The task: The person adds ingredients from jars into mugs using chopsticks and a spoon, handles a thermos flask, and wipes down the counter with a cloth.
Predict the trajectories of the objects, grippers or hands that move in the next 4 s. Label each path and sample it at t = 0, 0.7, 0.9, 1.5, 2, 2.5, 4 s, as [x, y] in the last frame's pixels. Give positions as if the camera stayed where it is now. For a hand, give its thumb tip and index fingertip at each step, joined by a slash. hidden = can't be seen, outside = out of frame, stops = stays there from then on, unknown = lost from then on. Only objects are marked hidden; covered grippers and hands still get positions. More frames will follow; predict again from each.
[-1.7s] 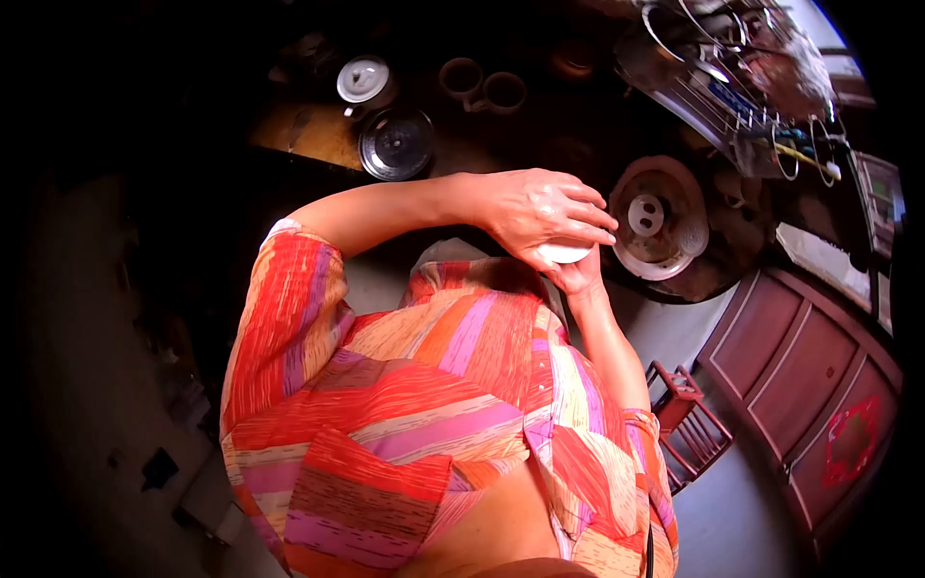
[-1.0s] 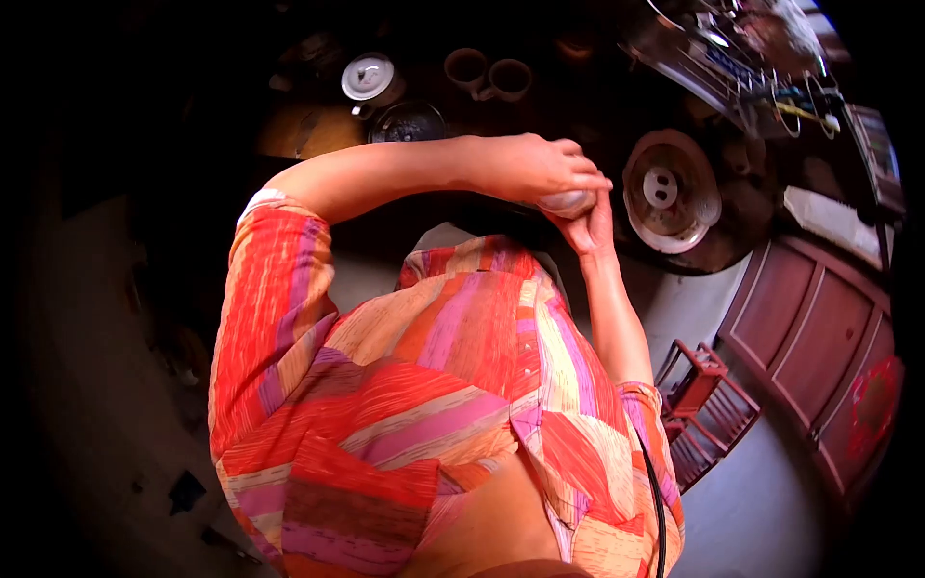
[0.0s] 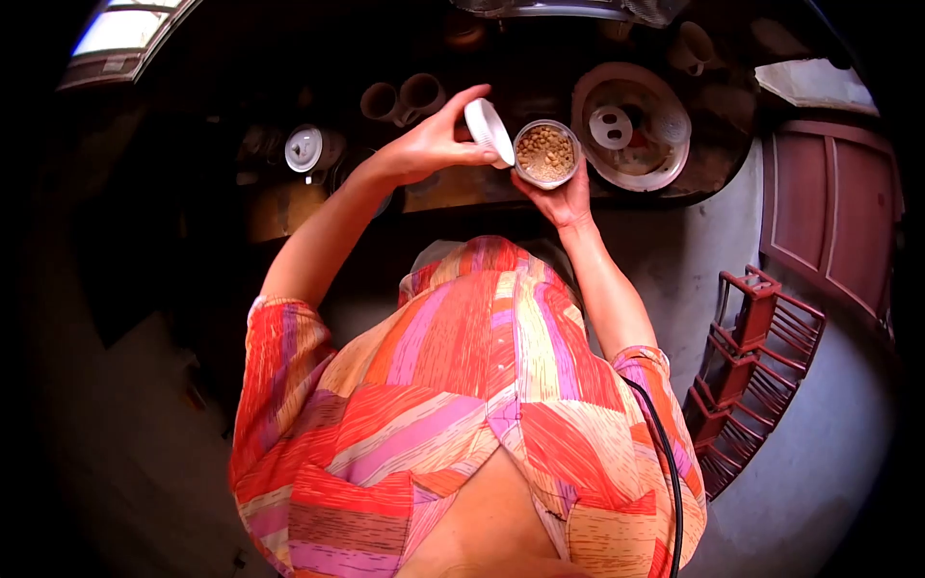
clear plastic jar of beans and sesame: [546, 155] [579, 174] [543, 160] [412, 154] [405, 178] [389, 172] [371, 171]
left hand: [498, 155]/[489, 95] [495, 174]/[473, 123] [498, 214]/[480, 127] [431, 193]/[376, 126] [424, 209]/[376, 149] [407, 202]/[355, 147] [396, 192]/[327, 149]
right hand: [578, 143]/[541, 133] [597, 155]/[561, 146] [563, 139]/[535, 133] [449, 130]/[441, 120] [439, 161]/[439, 153] [414, 164]/[408, 156] [374, 176]/[380, 170]

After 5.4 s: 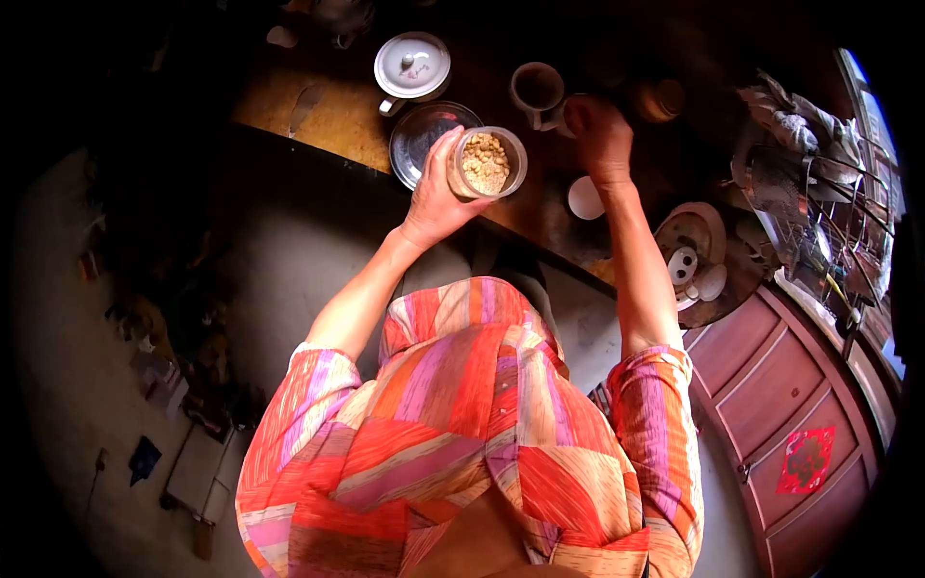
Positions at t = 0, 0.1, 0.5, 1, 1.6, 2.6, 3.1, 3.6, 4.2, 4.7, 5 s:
clear plastic jar of beans and sesame: [486, 163] [485, 156] [511, 166] [524, 183] [525, 175] [527, 176] [527, 178] [528, 181] [529, 171] [539, 140] [526, 151]
small clear spoon: hidden hidden [547, 166] [545, 194] [553, 192] [557, 186] [559, 173] [550, 196] [560, 184] [605, 133] [595, 130]
left hand: [489, 199]/[458, 130] [489, 190]/[458, 124] [503, 189]/[488, 125] [514, 210]/[508, 145] [512, 206]/[508, 137] [515, 206]/[516, 136] unknown
right hand: [576, 108]/[575, 100] [592, 112]/[593, 105] [570, 190]/[575, 180] [563, 204]/[566, 192] [578, 191]/[575, 193] [582, 187]/[581, 185] [589, 184]/[589, 175] [570, 198]/[571, 192] [590, 181]/[588, 185] [637, 149]/[631, 148] [606, 143]/[607, 134]

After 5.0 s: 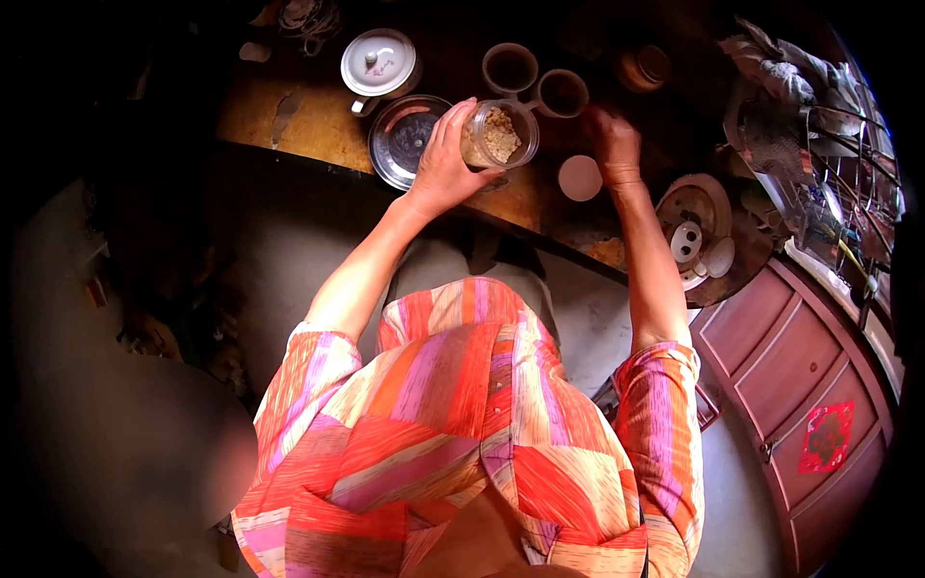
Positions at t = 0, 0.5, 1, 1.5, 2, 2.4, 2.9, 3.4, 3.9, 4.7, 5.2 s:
clear plastic jar of beans and sesame: [500, 134] [564, 165] [657, 293] [667, 327] [656, 300] [678, 303] [666, 356] [692, 332] [687, 333] [691, 362] [653, 294]
white jar lid: [580, 178] [580, 178] [580, 178] [582, 181] [640, 289] [678, 298] [666, 365] [695, 334] [688, 324] [697, 361] [648, 248]
small clear spoon: [575, 105] [577, 157] hidden hidden hidden hidden hidden hidden hidden hidden hidden
left hand: [498, 169]/[475, 101] [550, 199]/[549, 120] [628, 327]/[673, 261] [567, 206]/[586, 154] [627, 319]/[675, 260] [683, 322]/[712, 277] [625, 383]/[673, 401] [678, 355]/[717, 335] [700, 363]/[699, 297] [690, 391]/[731, 363] [651, 288]/[676, 216]
right hand: [588, 118]/[588, 108] [595, 162]/[593, 151] [671, 279]/[654, 255] [690, 322]/[678, 293] [683, 296]/[664, 272] [700, 297]/[687, 266] [685, 315]/[660, 305] [712, 320]/[700, 293] [705, 330]/[700, 301] [711, 351]/[711, 319] [666, 299]/[638, 270]

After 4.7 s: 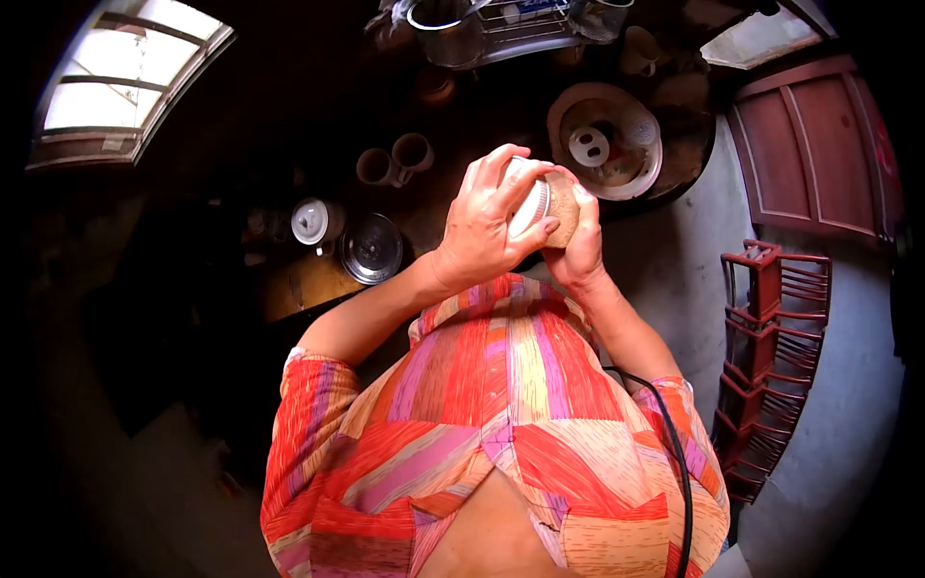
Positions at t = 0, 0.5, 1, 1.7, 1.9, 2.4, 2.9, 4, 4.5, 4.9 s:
clear plastic jar of beans and sesame: [555, 208] [508, 200] [516, 134] [522, 75] stops
white jar lid: [526, 201] [492, 180] [506, 121] [519, 68] stops
red thermos flask: hidden hidden hidden hidden [644, 169] hidden hidden [668, 322] [612, 336] [596, 315]
red thermos cap: hidden hidden hidden hidden hidden hidden hidden [691, 333] [613, 347] [503, 208]
left hand: [553, 225]/[545, 169] [510, 200]/[483, 144] [533, 85]/[512, 62] [495, 247]/[492, 264] [483, 310]/[479, 299] [524, 304]/[515, 298] [534, 300]/[527, 298] [653, 338]/[700, 287] [595, 371]/[629, 311] [514, 230]/[489, 180]
right hand: [581, 184]/[551, 166] [548, 195]/[533, 200] [672, 243]/[662, 258] [665, 195]/[663, 193] [645, 175]/[644, 170] [635, 154]/[631, 150] [636, 208]/[631, 205] [696, 350]/[695, 347] [642, 364]/[634, 355] [627, 353]/[621, 345]

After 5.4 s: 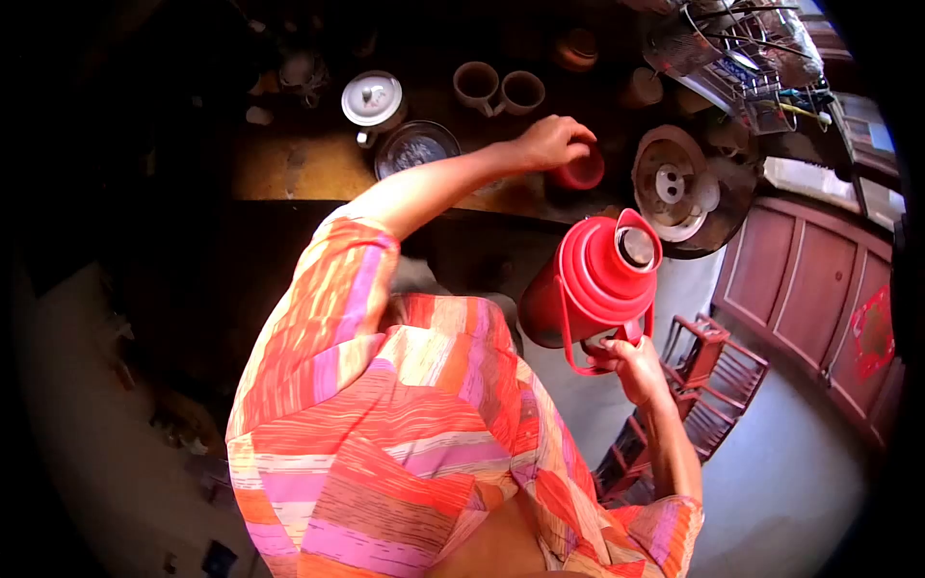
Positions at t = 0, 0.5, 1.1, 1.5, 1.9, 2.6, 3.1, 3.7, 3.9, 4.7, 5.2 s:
red thermos flask: [590, 283] [544, 212] [526, 177] [518, 182] stops
thermos cork stopper: [636, 247] [583, 137] [484, 50] [378, 128] [384, 133] [385, 156] [371, 188] [362, 184] [362, 183] [358, 176] [356, 178]
left hand: [585, 158]/[593, 137] [565, 139]/[585, 124] [463, 53]/[479, 43] [365, 134]/[377, 124] [371, 139]/[381, 126] [376, 165]/[385, 153] [357, 190]/[366, 188] [350, 189]/[360, 183] [350, 188]/[361, 180] [345, 181]/[359, 175] [343, 183]/[357, 174]
right hand: [609, 341]/[603, 332] [569, 263]/[566, 266] [555, 207]/[557, 217] [550, 193]/[549, 204] [547, 194]/[554, 203] [551, 195]/[562, 206] [552, 192]/[562, 204] [553, 189]/[560, 202] stops

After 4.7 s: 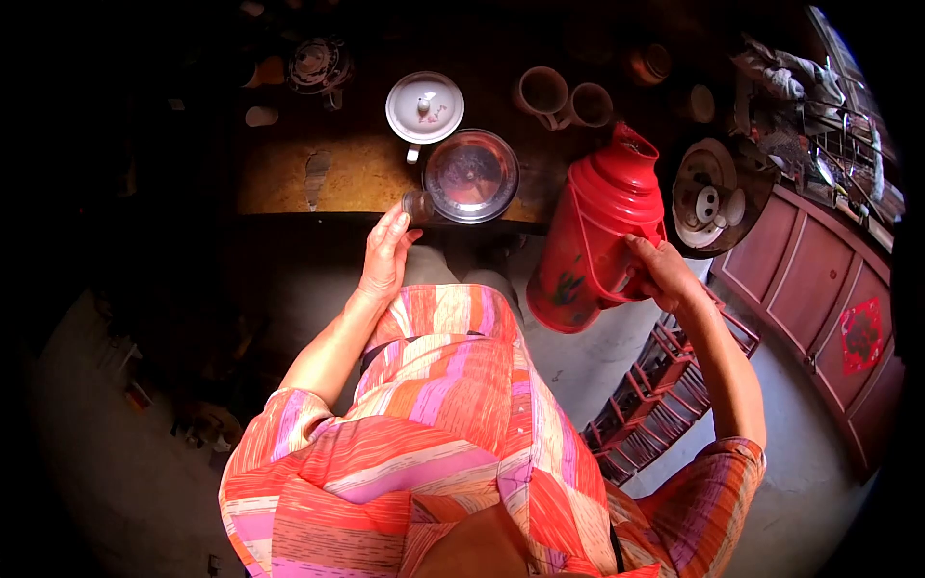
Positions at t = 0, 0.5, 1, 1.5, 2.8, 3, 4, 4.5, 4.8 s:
red thermos flask: [597, 230] [594, 231] [599, 224] [586, 213] [569, 219] stops
right hand: [630, 233]/[632, 249] [627, 234]/[633, 249] [641, 238]/[649, 260] [623, 224]/[632, 239] [598, 210]/[616, 229] stops

